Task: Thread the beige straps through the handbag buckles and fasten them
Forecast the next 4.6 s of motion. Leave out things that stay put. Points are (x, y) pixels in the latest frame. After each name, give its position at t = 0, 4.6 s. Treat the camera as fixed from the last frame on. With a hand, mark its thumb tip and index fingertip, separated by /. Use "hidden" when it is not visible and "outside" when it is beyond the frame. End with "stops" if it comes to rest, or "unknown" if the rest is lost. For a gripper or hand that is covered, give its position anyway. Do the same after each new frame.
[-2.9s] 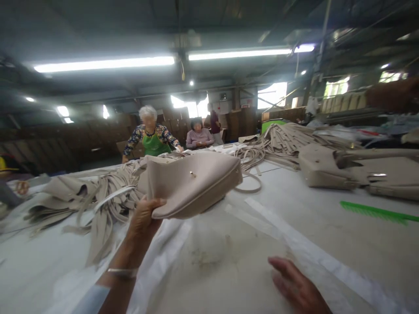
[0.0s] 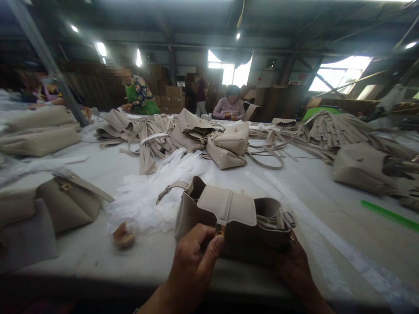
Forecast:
beige handbag with flap and gold clasp: (230, 223) (226, 209)
left hand: (218, 235)/(217, 243) (167, 119)/(156, 99)
right hand: (263, 242)/(271, 222) (288, 220)/(281, 203)

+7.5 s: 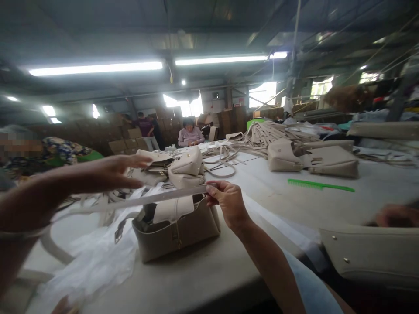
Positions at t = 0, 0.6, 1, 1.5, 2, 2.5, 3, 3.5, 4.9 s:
long beige strap: (105, 206) (198, 180) (205, 186) (205, 189) (204, 189) (203, 190) (201, 190) (201, 195) (196, 196)
left hand: (140, 178)/(147, 160) (204, 179)/(194, 183) (206, 187)/(200, 189) (204, 189)/(199, 191) (208, 190)/(202, 186) (205, 192)/(198, 190) (200, 195)/(193, 192) (201, 195)/(194, 196) (199, 194)/(186, 202)
right hand: (206, 185)/(206, 183) (208, 195)/(207, 185) (208, 196)/(206, 190) (208, 197)/(207, 193) (206, 199)/(206, 194) (203, 200)/(203, 195) (200, 201)/(200, 195) (201, 203)/(202, 199) (200, 203)/(200, 196)

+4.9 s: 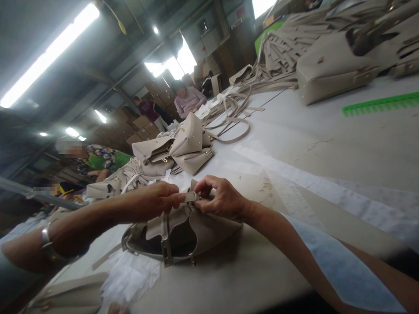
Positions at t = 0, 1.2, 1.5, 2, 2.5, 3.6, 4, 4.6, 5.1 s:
beige handbag with flap and gold clasp: (185, 230) (186, 233) (187, 238) (186, 241) (186, 239) (186, 233) (188, 232) (189, 229) (186, 235)
long beige strap: (187, 198) (188, 204) (188, 211) (188, 215) (189, 213) (185, 207) (189, 207) (196, 206) (185, 211)
left hand: (188, 195)/(176, 210) (188, 207)/(194, 202) (196, 219)/(200, 207) (196, 220)/(193, 214) (194, 217)/(194, 208) (193, 214)/(190, 205) (200, 216)/(193, 206) (194, 214)/(190, 205) (198, 219)/(189, 208)
right hand: (197, 205)/(195, 194) (196, 216)/(200, 200) (199, 212)/(203, 205) (197, 211)/(203, 207) (199, 213)/(203, 207) (201, 207)/(210, 207) (204, 211)/(216, 211) (236, 198)/(244, 198) (197, 213)/(212, 212)

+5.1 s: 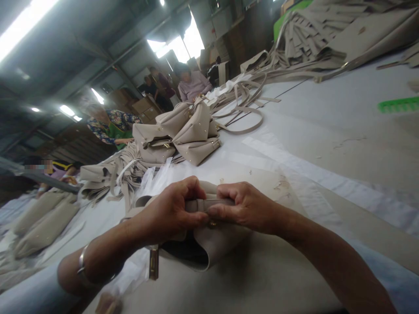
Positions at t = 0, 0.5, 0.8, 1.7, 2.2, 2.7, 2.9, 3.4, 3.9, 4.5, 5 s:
beige handbag with flap and gold clasp: (195, 235) (196, 236) (194, 240) (196, 246) (200, 243) (199, 245) (199, 244) (199, 244) (199, 245) (189, 227) (156, 250)
long beige strap: (195, 206) (194, 209) (191, 219) (193, 213) (202, 210) (202, 211) (204, 208) (207, 208) (210, 208) (181, 186) (152, 201)
left hand: (210, 216)/(199, 202) (207, 219)/(198, 204) (195, 221)/(197, 214) (203, 224)/(201, 213) (216, 212)/(211, 210) (208, 215)/(201, 203) (206, 212)/(202, 200) (212, 213)/(206, 202) (212, 213)/(207, 204) (170, 193)/(174, 187) (142, 211)/(141, 178)
right hand: (210, 210)/(227, 209) (218, 214)/(230, 220) (218, 225)/(224, 237) (209, 216)/(216, 222) (212, 214)/(222, 219) (211, 216)/(217, 213) (214, 214)/(219, 209) (215, 214)/(221, 204) (217, 215)/(221, 209) (216, 192)/(226, 187) (183, 177)/(190, 173)

